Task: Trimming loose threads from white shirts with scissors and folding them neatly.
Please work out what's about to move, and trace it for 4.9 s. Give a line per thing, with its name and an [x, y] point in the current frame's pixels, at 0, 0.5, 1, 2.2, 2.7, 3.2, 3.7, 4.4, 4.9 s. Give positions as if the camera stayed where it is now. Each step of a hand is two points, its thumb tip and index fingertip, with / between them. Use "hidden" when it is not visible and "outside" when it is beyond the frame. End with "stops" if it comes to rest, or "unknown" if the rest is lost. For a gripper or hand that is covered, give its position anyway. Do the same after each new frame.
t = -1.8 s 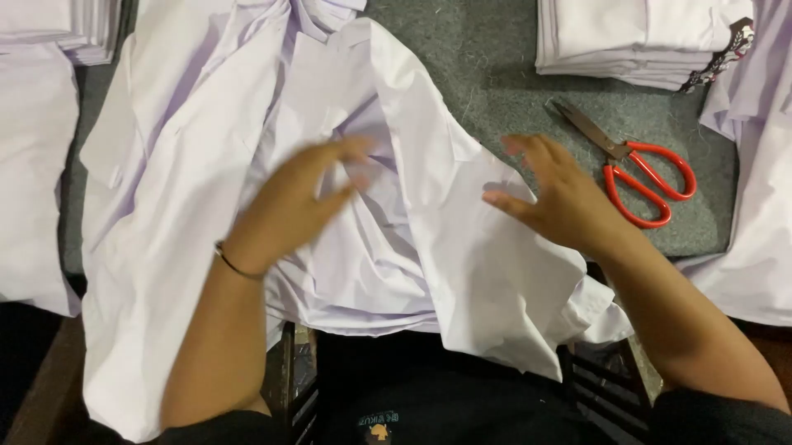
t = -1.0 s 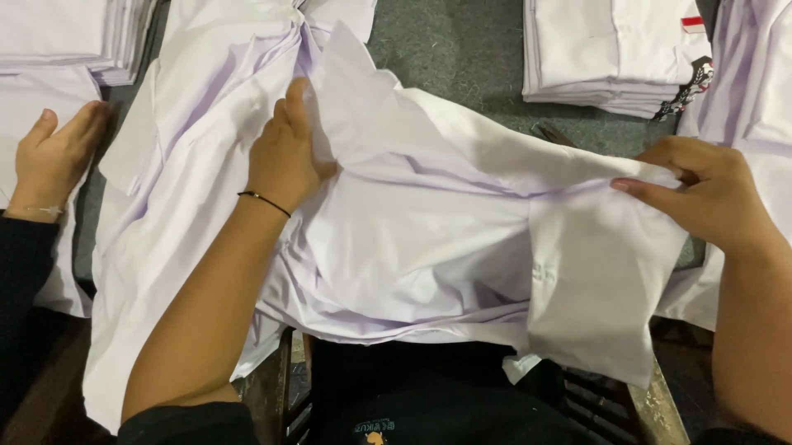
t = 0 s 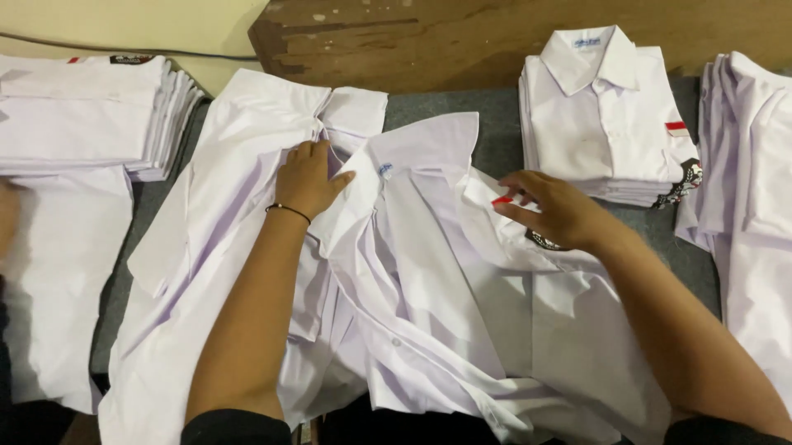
white shirt with crest and flag patch: [476, 284] [475, 283] [483, 286] [469, 261] [471, 254] [475, 250] [474, 250] [475, 259] [471, 253]
left hand: [350, 176]/[327, 145] [342, 219]/[336, 208] [425, 165]/[434, 161] [439, 192]/[448, 169] [439, 185]/[440, 191] [377, 147]/[386, 164] [453, 197]/[443, 165] [447, 202]/[445, 184] [424, 202]/[416, 206]
right hand: [501, 210]/[504, 189] [445, 165]/[450, 162] [465, 161]/[459, 162] [455, 177]/[445, 187] [453, 173]/[439, 175] [455, 167]/[446, 172] [465, 159]/[450, 181] [467, 175]/[472, 203] [438, 185]/[451, 191]

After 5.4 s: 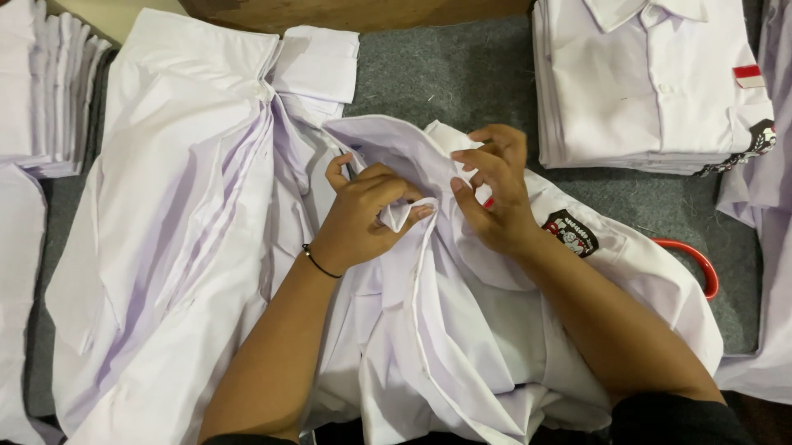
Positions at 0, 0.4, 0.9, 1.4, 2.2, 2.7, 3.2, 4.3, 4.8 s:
left hand: [427, 208]/[415, 203] [429, 209]/[421, 201] [429, 207]/[421, 204] [429, 207]/[429, 205] [423, 212]/[430, 196] [431, 217]/[427, 186] [427, 210]/[426, 198] [434, 209]/[428, 189] [411, 219]/[416, 196]
right hand: [455, 174]/[457, 151] [440, 199]/[445, 201] [464, 178]/[470, 191] [525, 137]/[573, 85] [441, 208]/[455, 221] [422, 227]/[423, 212] [435, 215]/[445, 209] [429, 217]/[428, 210] [425, 218]/[425, 201]

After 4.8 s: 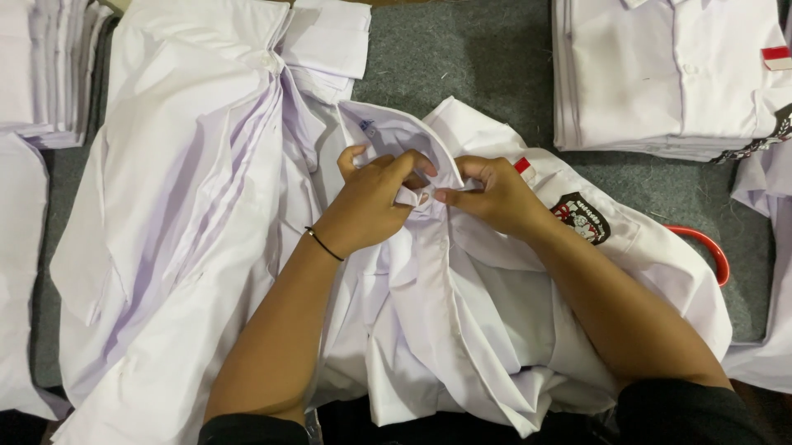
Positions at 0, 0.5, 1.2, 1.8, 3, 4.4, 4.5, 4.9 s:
left hand: [422, 199]/[429, 175] [434, 195]/[431, 179] [432, 190]/[431, 175] [434, 187]/[434, 167] [429, 181]/[418, 175] [418, 179]/[436, 177] [418, 180]/[433, 178] [420, 172]/[437, 177]
right hand: [437, 198]/[437, 181] [448, 182]/[441, 166] [449, 177]/[443, 166] [443, 178]/[440, 173] [446, 187]/[440, 182] [454, 177]/[444, 177] [453, 174]/[444, 174] [453, 174]/[445, 170]

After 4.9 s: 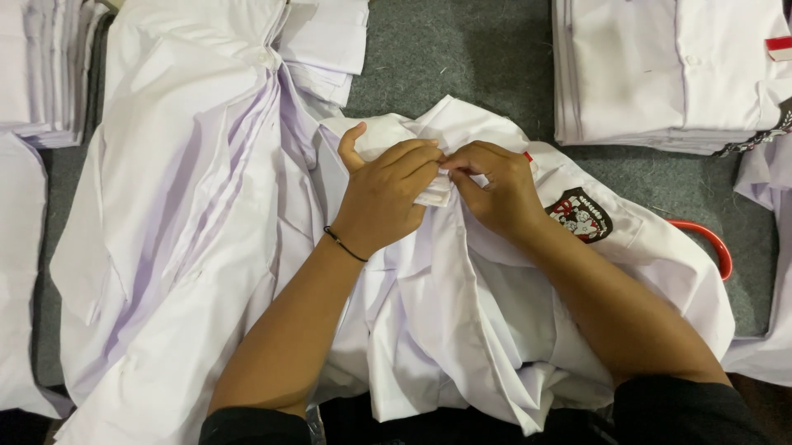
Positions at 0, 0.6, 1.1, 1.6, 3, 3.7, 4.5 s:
left hand: [419, 169]/[436, 173] [420, 167]/[433, 173] [426, 165]/[438, 161] [426, 158]/[432, 167] [438, 154]/[441, 166] [430, 165]/[431, 183] [354, 133]/[331, 76]
right hand: [453, 170]/[444, 166] [454, 159]/[449, 167] [454, 158]/[446, 157] [444, 166]/[441, 156] [447, 174]/[448, 153] [443, 179]/[440, 164] [430, 210]/[426, 175]

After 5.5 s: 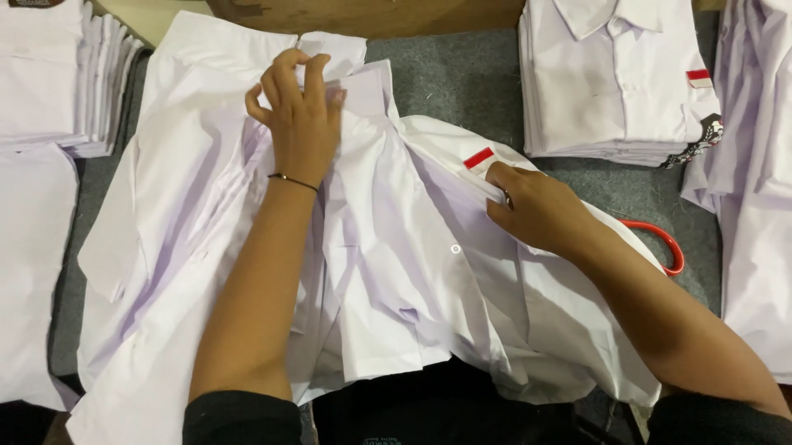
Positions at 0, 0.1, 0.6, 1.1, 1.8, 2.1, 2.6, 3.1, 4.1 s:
red-handled scissors: [656, 236] [656, 236] [656, 236] [656, 236] [656, 236] [656, 236] [656, 236] [656, 236] [639, 236]
left hand: [336, 97]/[327, 66] [356, 108]/[339, 83] [412, 207]/[395, 173] [399, 206]/[403, 172] [425, 204]/[412, 187] [423, 198]/[409, 192] [407, 198]/[414, 186] [408, 198]/[407, 198] [396, 198]/[418, 197]
right hand: [497, 206]/[499, 196] [488, 207]/[488, 176] [449, 178]/[433, 181] [423, 197]/[419, 192] [428, 187]/[429, 190] [429, 188]/[432, 193] [425, 196]/[424, 197] [429, 194]/[425, 195] [639, 252]/[629, 232]

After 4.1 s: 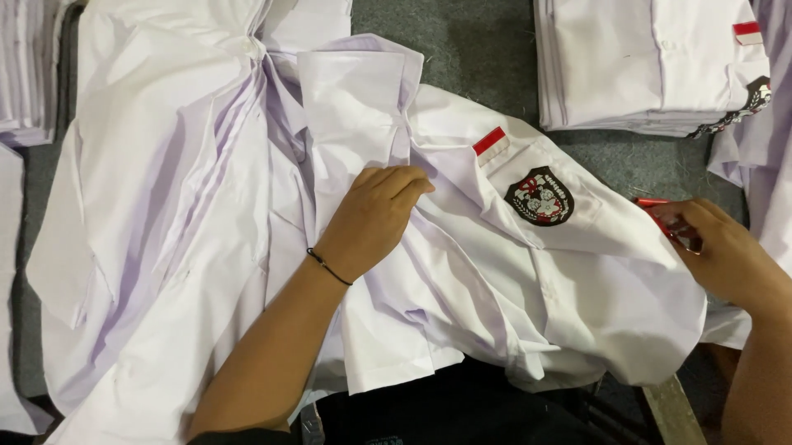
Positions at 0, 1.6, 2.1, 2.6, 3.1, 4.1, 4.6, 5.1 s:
white shirt with crest and flag patch: [476, 235] [472, 230] [462, 239] [457, 237] [476, 242] [483, 234] stops
red-handled scissors: [662, 216] [694, 252] [525, 222] [499, 218] [482, 223] [473, 260] [495, 254] [484, 251]
left hand: [401, 192]/[428, 191] [397, 199]/[421, 191] [399, 183]/[397, 179] [392, 174]/[388, 164] [413, 183]/[420, 180] [415, 194]/[421, 201] [419, 200]/[423, 189] [411, 211]/[421, 189]
right hand: [667, 239]/[656, 215] [656, 277]/[685, 221] [516, 261]/[530, 208] [494, 255]/[509, 205] [455, 260]/[469, 228] [467, 285]/[474, 262] [482, 287]/[502, 258] [493, 284]/[509, 255]

